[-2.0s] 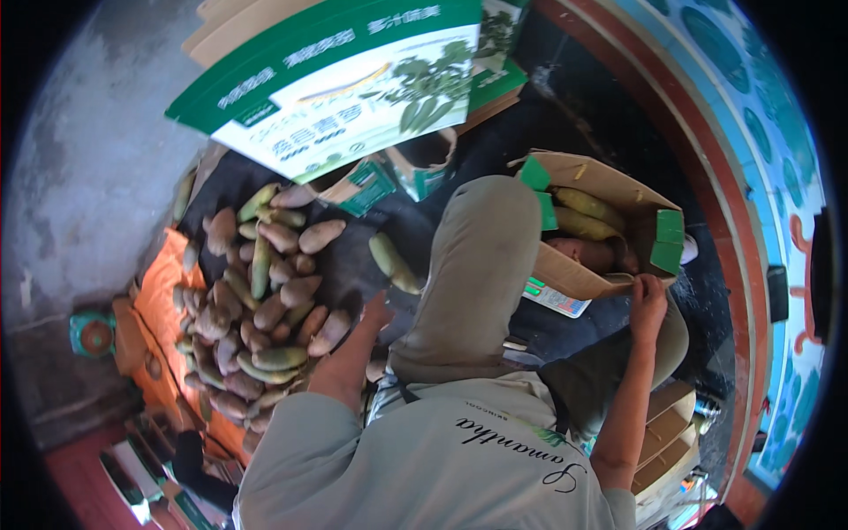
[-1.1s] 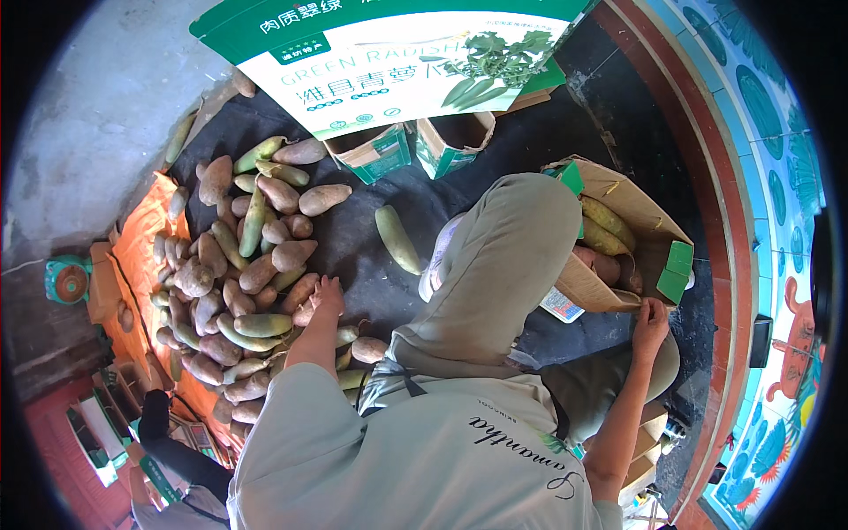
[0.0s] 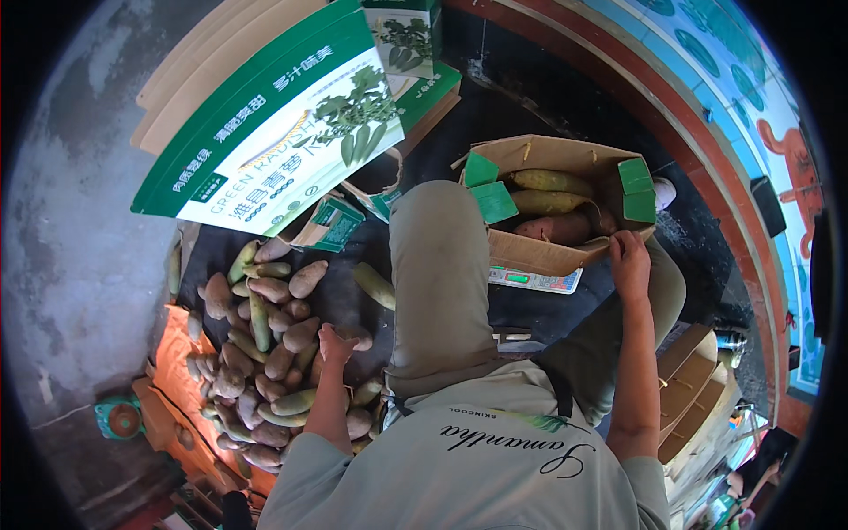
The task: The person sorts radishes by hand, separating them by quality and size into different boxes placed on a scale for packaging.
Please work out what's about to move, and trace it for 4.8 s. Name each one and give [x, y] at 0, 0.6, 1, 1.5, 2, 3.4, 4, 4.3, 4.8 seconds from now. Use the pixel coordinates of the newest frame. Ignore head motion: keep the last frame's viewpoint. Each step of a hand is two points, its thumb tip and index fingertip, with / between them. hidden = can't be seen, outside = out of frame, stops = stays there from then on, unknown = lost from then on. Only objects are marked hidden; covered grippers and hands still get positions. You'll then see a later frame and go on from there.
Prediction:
green-flapped carton of radishes: [556, 205] [556, 205] [556, 205] [556, 205] [556, 205] [579, 185] [569, 187] [605, 202] [679, 290]
long reddish radish: [351, 339] [336, 296] [353, 338] [323, 365] [353, 360] stops
left hand: [359, 342]/[334, 327] [326, 297]/[304, 305] [350, 332]/[328, 340] [355, 352]/[342, 341] [351, 277]/[351, 272] [501, 231]/[510, 222] [490, 232]/[486, 228] [517, 219]/[515, 219] [639, 240]/[641, 239]
right hand: [617, 239]/[619, 238] [613, 246]/[615, 239] [611, 245]/[613, 237] [603, 238]/[607, 234] [622, 252]/[624, 245] [600, 170]/[606, 159] [580, 154]/[578, 153] [622, 185]/[623, 185] [677, 323]/[679, 330]

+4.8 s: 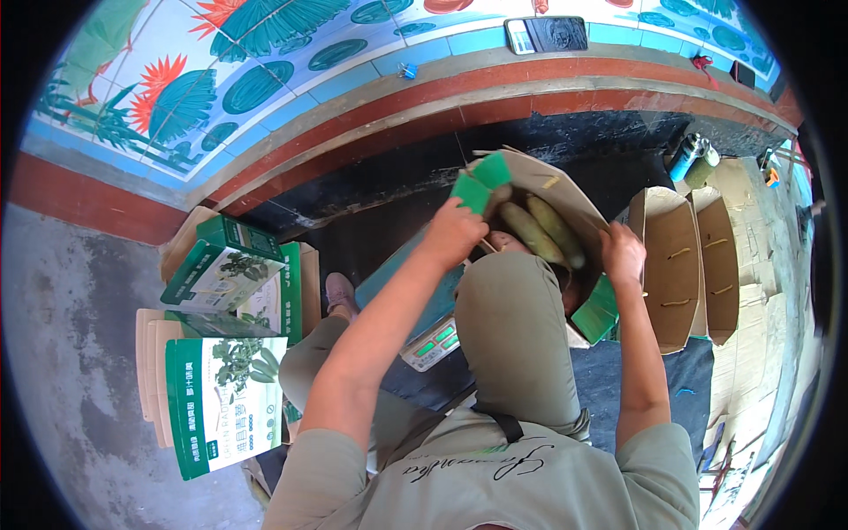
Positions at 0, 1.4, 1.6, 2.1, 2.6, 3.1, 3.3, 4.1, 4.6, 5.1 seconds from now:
green-flapped carton of radishes: [541, 238] [484, 302] [484, 302] [484, 302] [484, 302] [566, 244] [581, 236] [637, 254] [652, 252] [619, 273]
open carton with yellow handles: [666, 269] [708, 235] [686, 176] [393, 218] [389, 270] stops
left hand: [478, 238]/[476, 237] [307, 335]/[303, 328] [303, 338]/[299, 332] [290, 355]/[280, 347] [292, 356]/[282, 347] [295, 359]/[287, 350] [295, 359]/[289, 350] [299, 340]/[297, 335] [303, 338]/[300, 332] [322, 343]/[317, 338]
right hand: [605, 235]/[614, 237] [689, 253]/[706, 246] [681, 238]/[691, 225] [453, 258]/[450, 255] [426, 289]/[422, 286] [587, 188]/[590, 170] [611, 200]/[622, 186] [685, 250]/[695, 252] [695, 248]/[700, 236] [593, 209]/[591, 195]

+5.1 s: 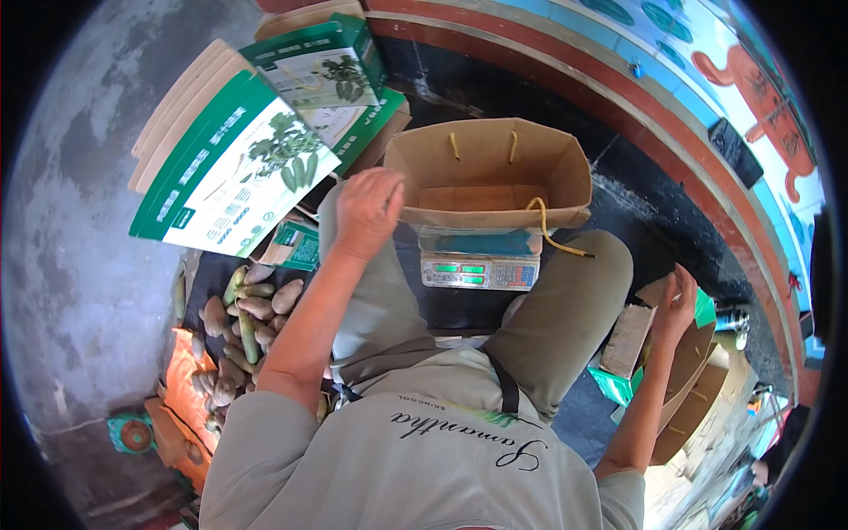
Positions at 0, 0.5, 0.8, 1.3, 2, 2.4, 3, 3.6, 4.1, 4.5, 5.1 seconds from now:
thick brownish radish: hidden hidden hidden hidden [376, 400] hidden hidden [381, 389] [308, 317] [278, 209] [453, 206]
left hand: [400, 188]/[401, 180] [378, 218]/[378, 207] [377, 217]/[376, 207] [310, 263]/[309, 256] [373, 367]/[368, 361] [385, 394]/[382, 386] [391, 401]/[392, 395] [388, 386]/[382, 375] [312, 326]/[288, 317] [282, 232]/[246, 213] [459, 217]/[447, 187]
right hand: [673, 280]/[679, 270] [544, 232]/[543, 217] [538, 233]/[536, 213] [532, 223]/[521, 204] [551, 226]/[539, 218] [532, 225]/[519, 213] [506, 221]/[496, 213] [512, 231]/[501, 223] [500, 237]/[499, 218] [497, 239]/[500, 231] [494, 237]/[497, 230]

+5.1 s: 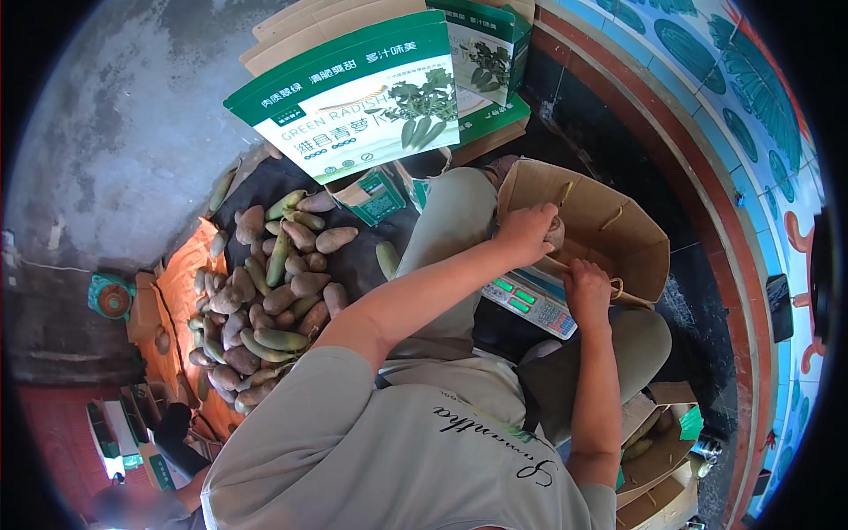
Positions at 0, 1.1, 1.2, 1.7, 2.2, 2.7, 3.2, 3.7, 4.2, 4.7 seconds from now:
left hand: [550, 246]/[553, 215] [387, 219]/[390, 212] [368, 243]/[369, 239] [357, 369]/[355, 357] [341, 394]/[337, 377] [342, 391]/[345, 377] [345, 385]/[344, 376] [344, 382]/[342, 378] [337, 388]/[335, 376] [332, 398]/[330, 383]

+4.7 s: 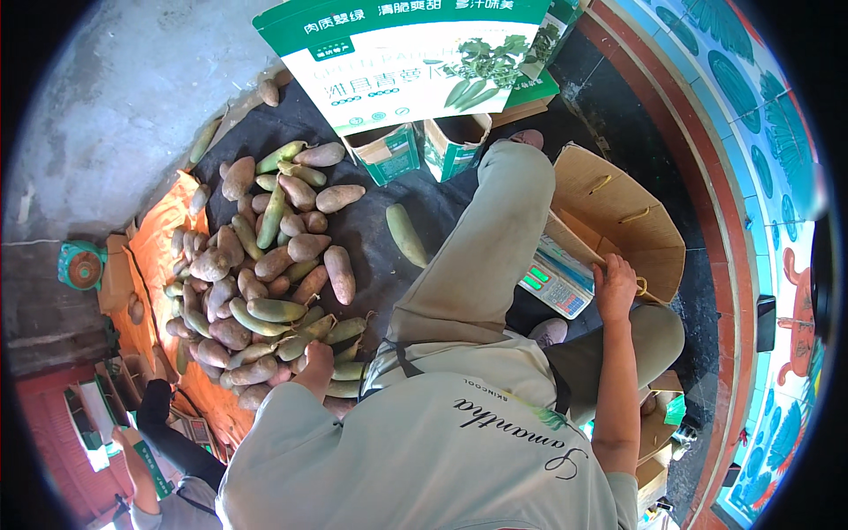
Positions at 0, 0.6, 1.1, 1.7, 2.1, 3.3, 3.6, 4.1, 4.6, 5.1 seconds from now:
plump brown radish: [302, 362] [357, 169] [586, 193] [592, 235] [580, 216] stops
smooth green radish: [276, 310] [276, 310] [276, 310] [276, 310] [276, 310] [276, 310] [276, 310] [280, 315] [309, 306] [397, 151]
left hand: [327, 370]/[324, 353] [360, 196]/[325, 161] [596, 209]/[569, 163] [598, 244]/[591, 222] [524, 160]/[527, 155] [363, 363]/[365, 342] [362, 350]/[361, 333] [276, 317]/[260, 303] [311, 307]/[296, 305] [360, 173]/[340, 162]

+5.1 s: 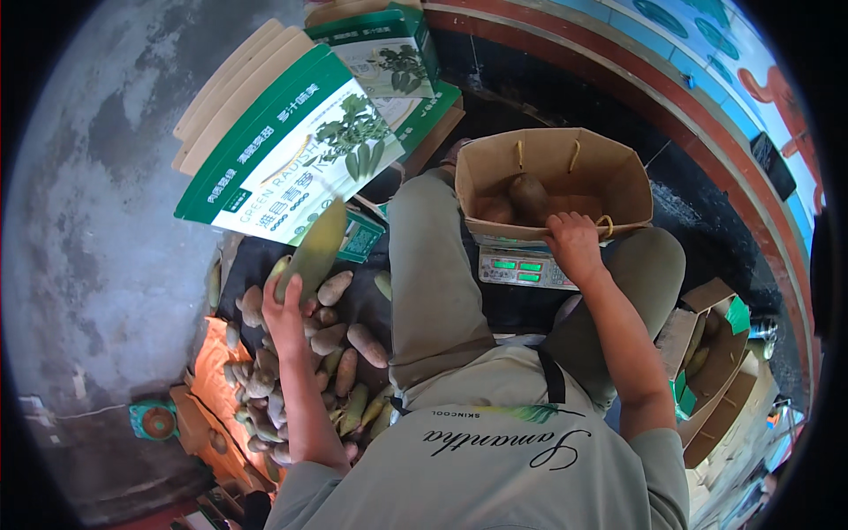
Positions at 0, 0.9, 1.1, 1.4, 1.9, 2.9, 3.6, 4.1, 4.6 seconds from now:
green radish with root: [376, 405] [376, 405] [376, 405] [376, 405] [376, 405] [379, 403] [321, 220] [535, 202] [535, 202]
left hand: [304, 277]/[293, 273] [491, 181]/[485, 154] [371, 209]/[362, 191] [370, 321]/[365, 313] [409, 414]/[399, 400] [404, 413]/[399, 402] [321, 234]/[302, 222] [482, 194]/[481, 179] [369, 292]/[370, 289]

